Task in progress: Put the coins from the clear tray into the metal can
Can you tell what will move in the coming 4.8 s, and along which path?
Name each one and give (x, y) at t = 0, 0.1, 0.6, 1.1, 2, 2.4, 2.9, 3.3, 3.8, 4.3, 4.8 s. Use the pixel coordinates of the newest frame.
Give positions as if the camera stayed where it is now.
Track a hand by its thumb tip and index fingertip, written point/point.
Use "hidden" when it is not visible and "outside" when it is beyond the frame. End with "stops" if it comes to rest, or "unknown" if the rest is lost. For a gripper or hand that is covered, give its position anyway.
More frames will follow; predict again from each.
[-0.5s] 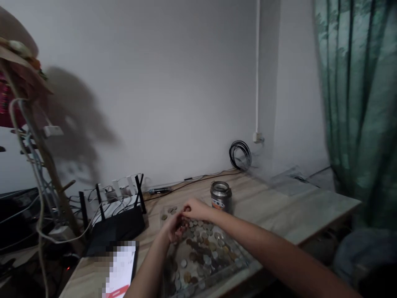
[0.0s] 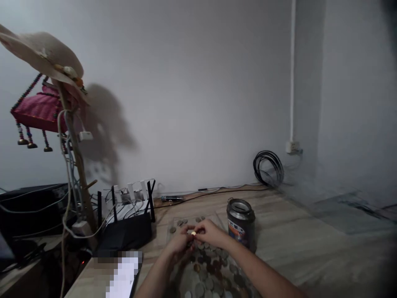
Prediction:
handful of coins: (189, 237) (190, 238) (190, 242) (191, 245) (190, 245) (190, 244) (192, 248) (191, 245) (190, 243) hidden hidden
small coin: (194, 233) (194, 233) (233, 198) hidden hidden hidden hidden hidden hidden hidden hidden
left hand: (197, 236)/(199, 230) (198, 236)/(200, 232) (195, 240)/(196, 233) (198, 239)/(199, 230) (195, 241)/(198, 233) (197, 241)/(196, 230) (200, 234)/(204, 239) (196, 230)/(201, 234) (190, 221)/(199, 230) (190, 220)/(205, 231) (193, 224)/(202, 235)
right hand: (197, 236)/(195, 241) (197, 234)/(195, 239) (231, 199)/(228, 198) (233, 198)/(229, 195) (234, 200)/(231, 200) (231, 199)/(227, 196) (198, 246)/(195, 238) (230, 201)/(229, 202) (224, 203)/(221, 199) (196, 242)/(193, 244) (239, 203)/(238, 204)

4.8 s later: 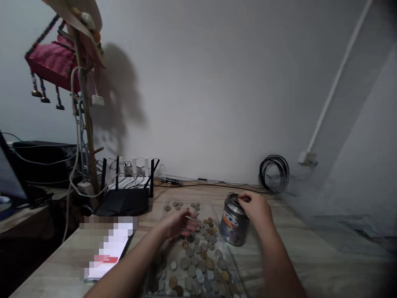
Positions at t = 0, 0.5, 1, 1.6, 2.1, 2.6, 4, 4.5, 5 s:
handful of coins: hidden hidden hidden (191, 231) (187, 240) (184, 225) (184, 223) (175, 214) (183, 223)
left hand: (190, 207)/(195, 218) (188, 207)/(192, 215) (186, 210)/(190, 214) (195, 237)/(196, 232) (197, 218)/(199, 239) (191, 213)/(190, 221) (188, 213)/(189, 215) (178, 209)/(178, 205) (189, 217)/(192, 217)
right hand: (239, 198)/(238, 199) (232, 193)/(229, 188) (192, 247)/(195, 229) outside/(213, 276) (199, 241)/(195, 237) (193, 277)/(191, 220) (194, 217)/(192, 216) (174, 287)/(170, 269) (191, 224)/(189, 221)

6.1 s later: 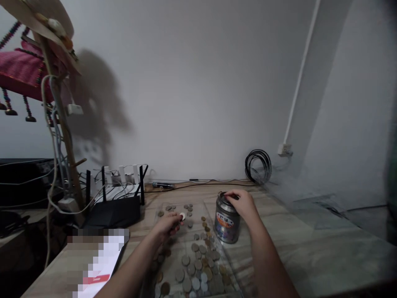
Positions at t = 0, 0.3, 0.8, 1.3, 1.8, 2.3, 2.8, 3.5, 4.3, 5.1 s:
metal can: (227, 219) (227, 218) (219, 215) stops
silver coin: (183, 216) (183, 216) (185, 217) (187, 219) (221, 191) hidden hidden hidden hidden hidden
silver coin: hidden hidden hidden hidden hidden (185, 224) (187, 226) (223, 193) hidden hidden
left hand: (185, 215)/(180, 218) (185, 215)/(180, 218) (186, 215)/(181, 222) (187, 217)/(186, 222) (182, 224)/(185, 221) (185, 226)/(186, 219) (189, 227)/(192, 224) (186, 229)/(188, 224) (188, 224)/(190, 219) (183, 230)/(187, 219)
right hand: (227, 195)/(224, 195) (227, 210)/(221, 188) (213, 197)/(219, 181) (190, 218)/(187, 212) (222, 192)/(220, 190) (226, 191)/(223, 187) (189, 225)/(186, 225) (225, 193)/(224, 193) (186, 223)/(183, 220) (224, 193)/(224, 193)

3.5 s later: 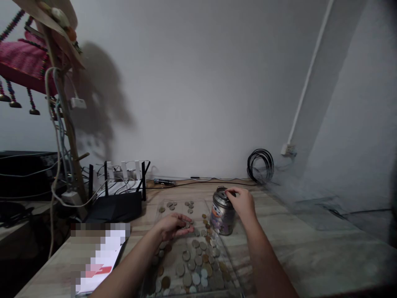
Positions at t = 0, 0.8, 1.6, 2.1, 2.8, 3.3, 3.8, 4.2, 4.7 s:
left hand: (187, 226)/(189, 220) (190, 221)/(191, 216) (184, 226)/(188, 216) (187, 220)/(188, 217) (187, 218)/(192, 219) (185, 213)/(190, 217) (186, 210)/(194, 219) (186, 218)/(193, 221) (184, 208)/(192, 218)
right hand: (227, 191)/(226, 192) (187, 220)/(184, 216) (226, 191)/(226, 192) (184, 223)/(182, 218) (208, 198)/(206, 198) (227, 189)/(226, 187) (185, 230)/(183, 226) (194, 207)/(192, 210) (228, 192)/(228, 194)

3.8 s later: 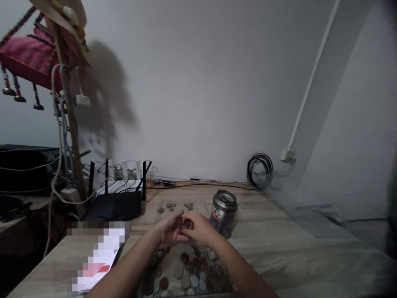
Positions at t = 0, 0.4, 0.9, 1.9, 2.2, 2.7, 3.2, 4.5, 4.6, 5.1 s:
handful of coins: hidden hidden hidden hidden hidden hidden hidden (182, 265) (182, 266) (162, 231)
left hand: (186, 211)/(194, 221) (186, 220)/(192, 223) (183, 209)/(192, 220) (180, 202)/(193, 209) (181, 202)/(194, 213) (182, 221)/(180, 221) (187, 268)/(187, 243) (192, 269)/(187, 267) (191, 241)/(192, 259) (166, 221)/(168, 224)
right hand: (184, 231)/(182, 227) (194, 209)/(193, 211) (228, 195)/(229, 197) (185, 224)/(181, 224) (220, 194)/(217, 193) (225, 191)/(223, 189) (193, 266)/(188, 240) (204, 284)/(207, 273) (195, 261)/(196, 254) (217, 282)/(212, 280)

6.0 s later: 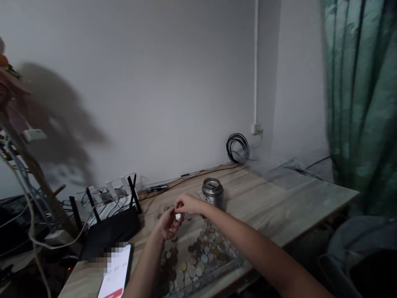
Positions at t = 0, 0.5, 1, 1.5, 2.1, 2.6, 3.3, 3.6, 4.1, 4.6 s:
silver coin: hidden hidden hidden hidden hidden hidden hidden (183, 212) (203, 180) hidden
left hand: (178, 205)/(181, 214) (179, 213)/(181, 213) (187, 212)/(187, 219) (183, 210)/(183, 214) (182, 215)/(184, 211) (184, 210)/(186, 216) (184, 212)/(182, 215) (183, 208)/(182, 214) (181, 214)/(184, 211) (182, 217)/(185, 212)
right hand: (176, 212)/(175, 213) (181, 205)/(182, 205) (212, 180)/(212, 182) (180, 206)/(179, 205) (200, 182)/(198, 182) (209, 182)/(207, 181) (212, 179)/(210, 179) (184, 200)/(182, 198) (205, 180)/(202, 178) (210, 181)/(210, 181)

